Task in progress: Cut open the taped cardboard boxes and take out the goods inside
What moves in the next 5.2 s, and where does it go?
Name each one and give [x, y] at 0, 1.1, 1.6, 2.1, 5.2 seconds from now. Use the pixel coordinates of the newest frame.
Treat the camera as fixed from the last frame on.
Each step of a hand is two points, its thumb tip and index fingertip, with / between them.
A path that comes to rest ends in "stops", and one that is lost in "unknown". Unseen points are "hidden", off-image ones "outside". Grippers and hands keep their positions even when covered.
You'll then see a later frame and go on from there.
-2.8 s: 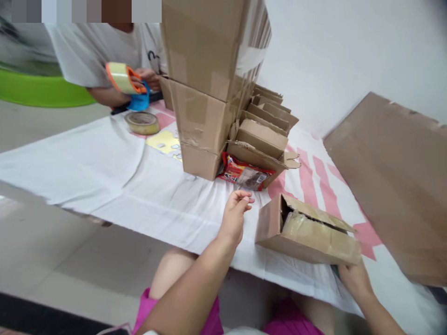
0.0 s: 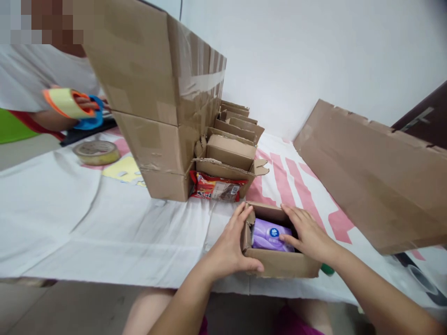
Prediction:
purple tissue pack: [272, 236] [271, 237] [298, 234] [283, 230] [373, 262]
right hand: [281, 233]/[280, 205] [279, 248]/[272, 228] [312, 237]/[303, 219] [302, 229]/[300, 210] [374, 262]/[365, 255]

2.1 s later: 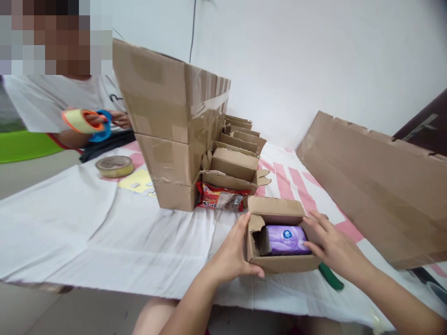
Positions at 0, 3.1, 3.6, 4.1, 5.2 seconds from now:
small taped cardboard box: hidden hidden [261, 241] [242, 242] [224, 226]
purple tissue pack: [286, 240] [384, 276] [328, 255] [308, 258] [313, 225]
right hand: [306, 239]/[303, 220] [384, 276]/[375, 269] [329, 269]/[329, 249] [312, 280]/[327, 255] [316, 240]/[312, 226]

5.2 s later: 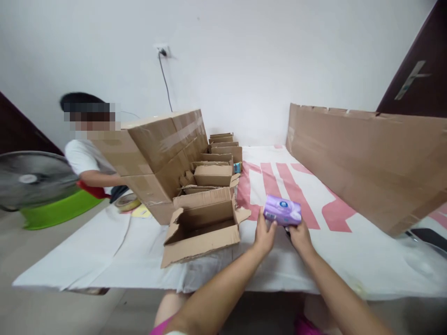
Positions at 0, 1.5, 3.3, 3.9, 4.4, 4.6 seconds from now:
small taped cardboard box: [204, 228] [209, 222] [243, 212] [243, 213] [239, 212] [237, 211]
green utility knife: [288, 231] [288, 231] [269, 223] [230, 234] [229, 231] [229, 229]
purple tissue pack: [283, 211] [267, 248] [246, 244] stops
right hand: [289, 223]/[287, 213] [275, 260]/[280, 251] [281, 243]/[280, 224] [257, 252]/[249, 231] [252, 249]/[247, 229] [252, 247]/[249, 227]

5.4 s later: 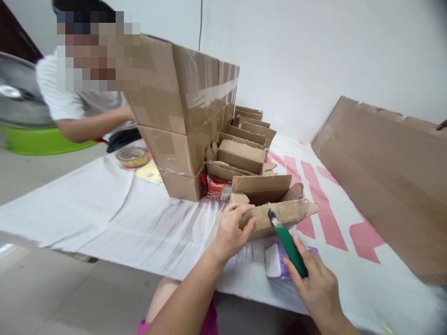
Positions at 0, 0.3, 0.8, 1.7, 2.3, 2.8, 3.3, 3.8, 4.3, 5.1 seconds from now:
green utility knife: [288, 243] [290, 239] [308, 243] hidden hidden hidden hidden hidden [334, 271] [334, 271]
right hand: [288, 259]/[296, 236] [290, 254]/[295, 233] [318, 255]/[312, 241] [313, 234]/[315, 228] [277, 213]/[277, 217] [281, 209]/[279, 212] [297, 206]/[295, 209] [304, 197]/[303, 201] [381, 256]/[374, 253] [378, 314]/[376, 311]

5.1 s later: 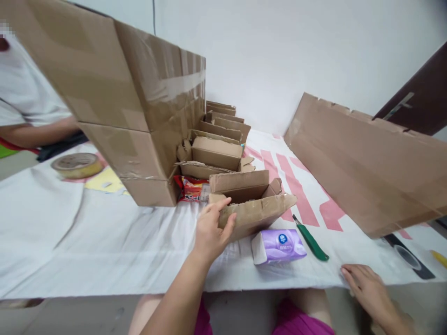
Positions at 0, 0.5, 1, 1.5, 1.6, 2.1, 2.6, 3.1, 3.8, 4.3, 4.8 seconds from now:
green utility knife: [311, 239] [311, 239] [311, 239] [311, 239] [311, 239] [311, 239] [311, 239] [318, 222] [269, 237] [263, 233] [266, 232]
left hand: [232, 213]/[230, 199] [226, 214]/[226, 198] [226, 214]/[237, 204] [230, 214]/[234, 204] [231, 214]/[234, 204] [230, 213]/[234, 204] [230, 214]/[232, 204] [244, 224]/[234, 202] [242, 230]/[235, 204] stops
right hand: [344, 271]/[343, 268] [294, 217]/[288, 211] [254, 202]/[250, 200] [256, 200]/[253, 206] [256, 200]/[252, 206] [259, 204]/[253, 205] [309, 219]/[307, 216] [319, 228]/[319, 216] [284, 249]/[274, 228] [276, 246]/[269, 226] [276, 244]/[270, 223]

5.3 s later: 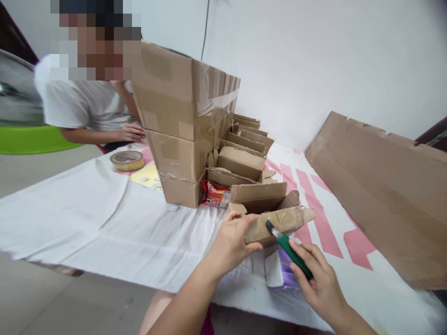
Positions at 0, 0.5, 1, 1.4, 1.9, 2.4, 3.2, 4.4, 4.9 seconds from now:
small taped cardboard box: [265, 214] [266, 215] [264, 213] [264, 212] [262, 213] [269, 219] [266, 220] [269, 222] [275, 228]
green utility knife: [290, 249] [292, 252] [283, 248] [287, 250] [286, 249] [350, 248] [342, 266] stops
left hand: [259, 244]/[258, 217] [259, 243]/[259, 217] [258, 244]/[258, 220] [257, 243]/[257, 218] [255, 242]/[254, 215] [257, 246]/[258, 216] [254, 235]/[253, 214] [235, 211]/[231, 203] [245, 221]/[251, 220]
right hand: [296, 263]/[290, 241] [298, 267]/[292, 244] [290, 264]/[286, 241] [287, 261]/[286, 239] [295, 253]/[287, 236] [340, 252]/[347, 243] [275, 227]/[271, 219] [375, 309]/[380, 312] [314, 220]/[309, 211]

